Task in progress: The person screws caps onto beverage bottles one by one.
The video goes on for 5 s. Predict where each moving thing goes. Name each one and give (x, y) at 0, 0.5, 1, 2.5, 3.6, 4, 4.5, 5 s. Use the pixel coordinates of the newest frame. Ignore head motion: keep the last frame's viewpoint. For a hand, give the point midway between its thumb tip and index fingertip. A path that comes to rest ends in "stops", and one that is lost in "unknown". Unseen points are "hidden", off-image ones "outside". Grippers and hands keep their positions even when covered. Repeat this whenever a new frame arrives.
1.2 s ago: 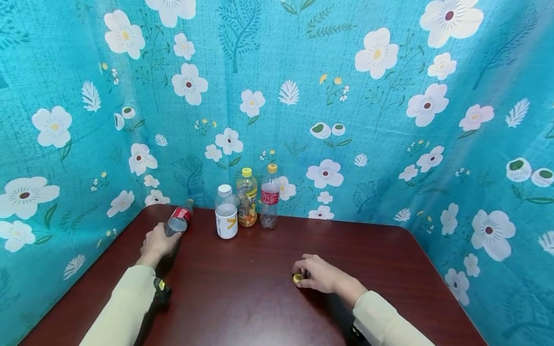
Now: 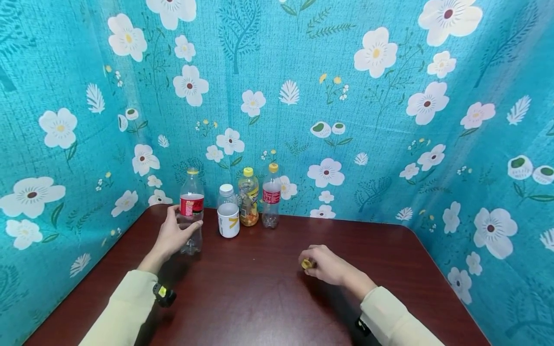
clear plastic cola bottle with red label: (191, 214) (202, 219) (217, 229) (260, 243) (274, 247) stops
yellow bottle cap: (306, 263) (309, 252) (310, 238) (291, 213) stops
left hand: (194, 213) (209, 212) (228, 212) (273, 226) (290, 230) stops
right hand: (307, 269) (309, 258) (311, 244) (292, 216) (291, 216) (292, 219) (305, 208) (291, 213)

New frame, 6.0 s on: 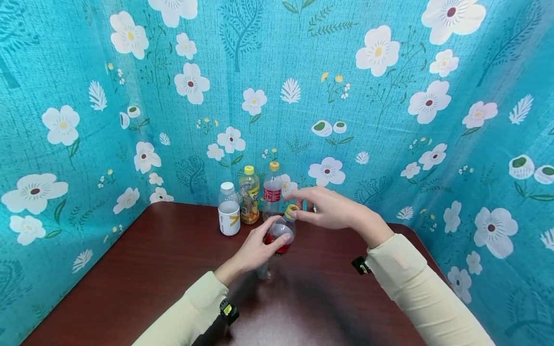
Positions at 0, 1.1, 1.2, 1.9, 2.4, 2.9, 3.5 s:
right hand: (291, 210) (294, 216) stops

